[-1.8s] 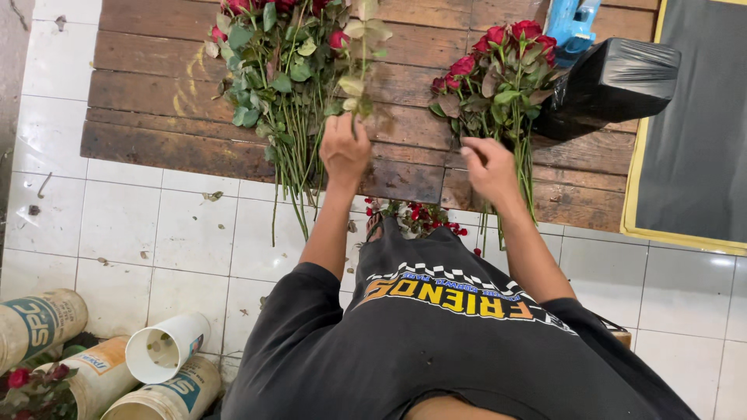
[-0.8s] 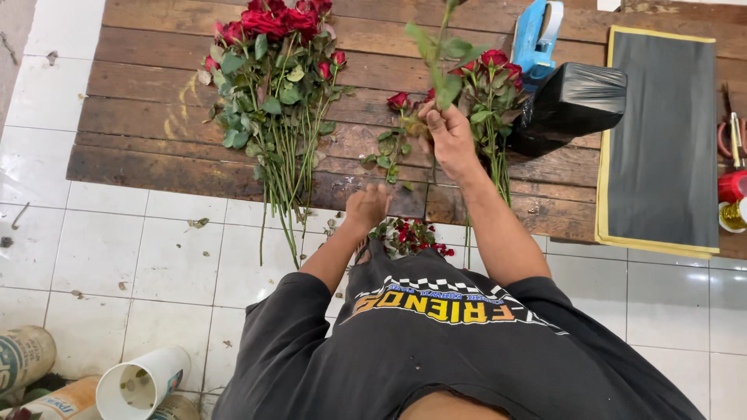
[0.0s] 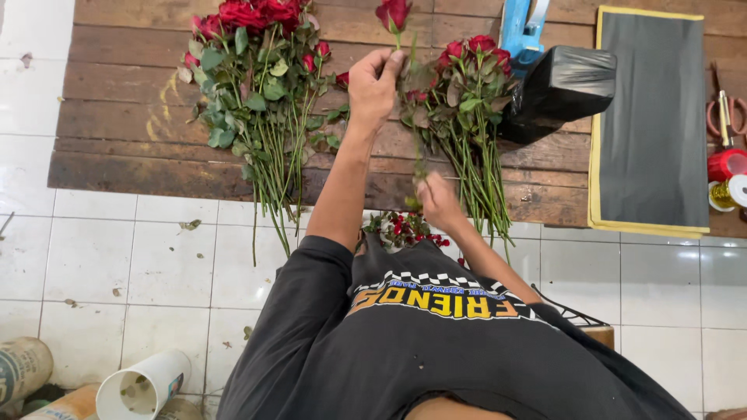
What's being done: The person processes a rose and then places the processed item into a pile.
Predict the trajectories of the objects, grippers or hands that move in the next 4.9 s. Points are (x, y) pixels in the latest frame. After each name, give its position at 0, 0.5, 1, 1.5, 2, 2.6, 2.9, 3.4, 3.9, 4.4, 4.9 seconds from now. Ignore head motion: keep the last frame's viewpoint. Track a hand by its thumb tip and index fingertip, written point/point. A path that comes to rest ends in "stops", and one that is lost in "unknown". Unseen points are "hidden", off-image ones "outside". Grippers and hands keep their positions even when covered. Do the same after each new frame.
red rose with leafy stem: (407, 99) (433, 117) (451, 140) (436, 147) (435, 118) (482, 110) (480, 108) hidden hidden hidden hidden
red rose with thin stem: (335, 128) (335, 128) (335, 128) (335, 128) (335, 128) (356, 127) (406, 100) (409, 104) (401, 102) (454, 85) (471, 76)
red rose petal: hidden hidden hidden (469, 145) (440, 202) stops
left hand: (399, 54)/(405, 67) (431, 90)/(437, 85) (447, 136)/(447, 141) (440, 135)/(441, 147) (375, 118)/(382, 113) (359, 155)/(357, 150) (419, 149)/(413, 140) (405, 120)/(411, 121) (400, 113)/(406, 116) (435, 113)/(443, 117) (421, 152)/(422, 160)
right hand: (422, 181)/(420, 195) (443, 158)/(442, 146) (463, 137)/(474, 119) (475, 146)/(480, 149) (453, 181)/(451, 170) (488, 165)/(490, 152) (407, 179)/(421, 143) (440, 167)/(436, 162) (434, 187)/(435, 158) (446, 146)/(448, 131) (450, 119)/(445, 125)

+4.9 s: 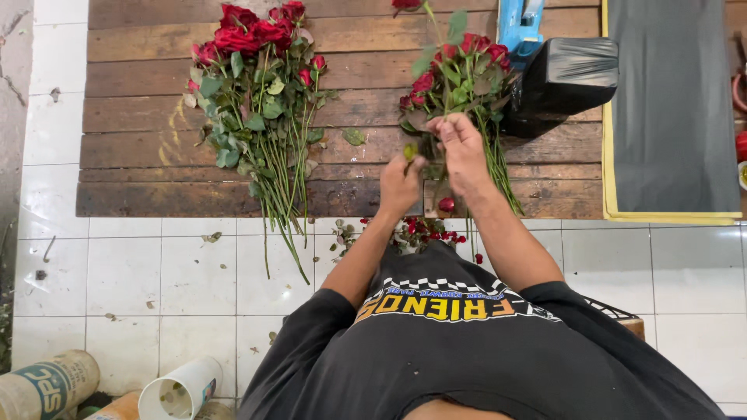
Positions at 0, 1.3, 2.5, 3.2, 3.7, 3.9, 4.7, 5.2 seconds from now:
red rose with thin stem: (446, 87) (441, 140) (435, 143) (402, 142) (484, 105) (482, 98) hidden hidden
red rose with long stem: hidden hidden hidden hidden (304, 113) (333, 95) (453, 119) (459, 132)
left hand: (419, 157)/(422, 165) (449, 134)/(447, 136) (434, 136)/(443, 148) (378, 122)/(382, 123) (305, 159)/(301, 165) (332, 156)/(332, 163) (435, 91)/(443, 82) (465, 107)/(456, 108)
right hand: (444, 123)/(439, 129) (448, 130)/(461, 116) (433, 144)/(442, 139) (430, 213)/(430, 198) (491, 168)/(494, 147) (485, 154)/(501, 132) (460, 182)/(452, 181) (463, 184)/(451, 192)

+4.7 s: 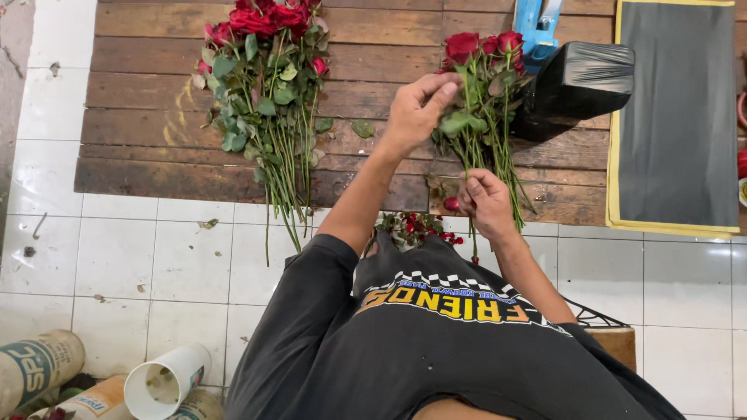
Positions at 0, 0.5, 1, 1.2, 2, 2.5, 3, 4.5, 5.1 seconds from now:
red rose with long stem: (467, 117) (472, 130) (507, 111) (510, 95) hidden hidden hidden hidden hidden
red rose: (314, 117) (314, 117) (314, 117) (312, 115) (455, 99) (474, 116) (492, 115) (442, 145) (380, 125)
left hand: (452, 87)/(461, 79) (482, 105)/(473, 105) (359, 138)/(344, 129) (310, 136)/(304, 134) (437, 165)/(434, 164) (473, 103)/(480, 97) (475, 100)/(478, 97) (438, 131)/(450, 152) (365, 88)/(380, 85)
right hand: (468, 181)/(461, 179) (471, 183)/(458, 190) (508, 179)/(505, 170) (525, 166)/(522, 147) (433, 143)/(429, 137) (466, 156)/(451, 156) (487, 113)/(516, 91) (451, 132)/(459, 127) (432, 199)/(425, 191)

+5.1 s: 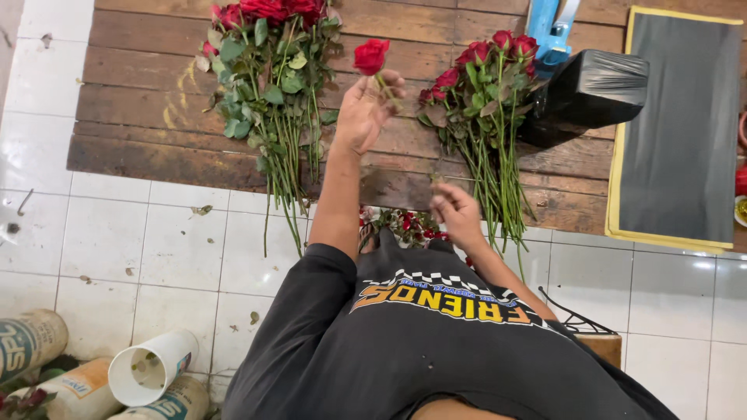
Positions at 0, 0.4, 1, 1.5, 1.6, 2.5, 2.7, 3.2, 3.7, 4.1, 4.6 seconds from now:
red rose: (399, 117) (531, 95) (514, 98) hidden hidden hidden hidden hidden hidden hidden hidden
large open red rose: hidden hidden (297, 79) (507, 78) (513, 74) (475, 121) (470, 126) (453, 128) (467, 129) (446, 133) (438, 149)
left hand: (378, 80)/(394, 77) (315, 139)/(300, 137) (286, 111)/(280, 120) (445, 146)/(442, 149) (455, 147)/(456, 151) (472, 56)/(471, 70) (468, 69)/(463, 69) (441, 71)/(437, 73) (469, 109)/(466, 107) (433, 102)/(437, 103) (413, 96)/(417, 98)
right hand: (436, 197)/(429, 188) (517, 168)/(520, 154) (495, 172)/(508, 153) (454, 120)/(448, 99) (471, 117)/(460, 103) (479, 175)/(464, 167) (479, 176)/(465, 158) (465, 178)/(456, 179) (474, 98)/(486, 90) (493, 159)/(501, 136) (459, 197)/(452, 188)

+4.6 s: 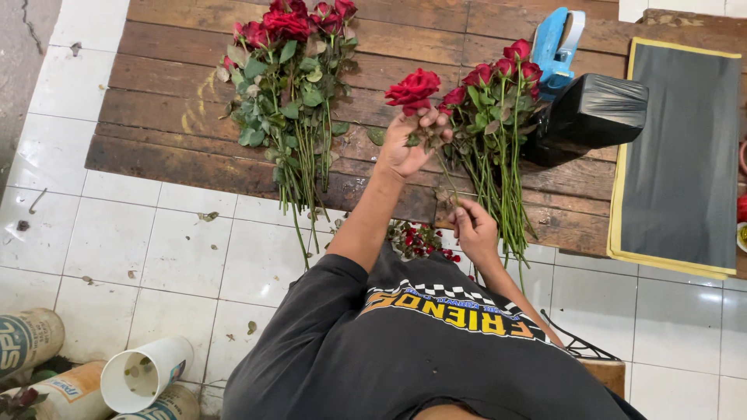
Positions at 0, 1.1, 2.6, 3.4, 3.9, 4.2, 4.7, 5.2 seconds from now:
large open red rose: (441, 161) (438, 159) (426, 122) (426, 122) (426, 122) (426, 122) (426, 122) hidden
large full-blown red rose: hidden (280, 93) (474, 140) (426, 151) (426, 133) (441, 153) (449, 181) (454, 143)
left hand: (419, 110)/(423, 112) (287, 134)/(286, 142) (469, 125)/(473, 132) (423, 127)/(434, 114) (415, 81)/(403, 112) (441, 131)/(442, 145) (427, 169)/(431, 174) (325, 160)/(318, 163)
right hand: (461, 209)/(454, 200) (432, 187)/(446, 187) (487, 124)/(497, 117) (446, 205)/(448, 178) (443, 175)/(435, 167) (439, 195)/(437, 190) (458, 199)/(463, 200) (466, 176)/(468, 182)

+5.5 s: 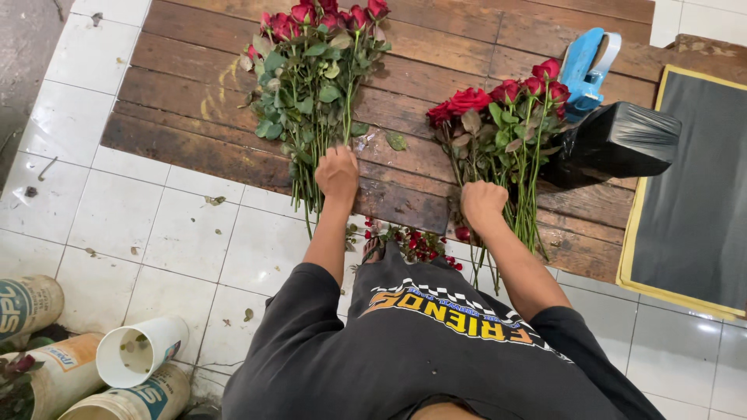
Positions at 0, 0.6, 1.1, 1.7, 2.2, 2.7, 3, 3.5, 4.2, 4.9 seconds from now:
large full-blown red rose: (476, 157) (488, 147) (488, 147) (488, 147) (488, 147) (488, 147) (488, 147) (488, 147) hidden hidden
red rose with bare stem: (351, 87) (453, 79) (473, 159) (497, 187) (488, 191) (488, 189) (477, 179) (509, 136) hidden hidden
dark red rose with leafy stem: hidden (386, 98) (401, 113) (401, 113) (401, 113) (401, 113) (401, 113) (399, 107) (519, 121) (491, 162)
left hand: (348, 149)/(343, 159) (431, 204)/(421, 206) (481, 134)/(490, 129) (479, 174)/(479, 181) (477, 172)/(472, 181) (481, 175)/(469, 181) (471, 164)/(464, 175) (398, 127)/(382, 118) (466, 192)/(466, 200) (508, 133)/(506, 136)
right hand: (473, 198)/(475, 207) (440, 136)/(437, 121) (469, 210)/(466, 197) (519, 194)/(527, 181) (503, 187)/(511, 182) (486, 183)/(495, 186) (494, 226)/(505, 197) (516, 201)/(515, 195) (483, 153)/(475, 153) (457, 222)/(458, 236)

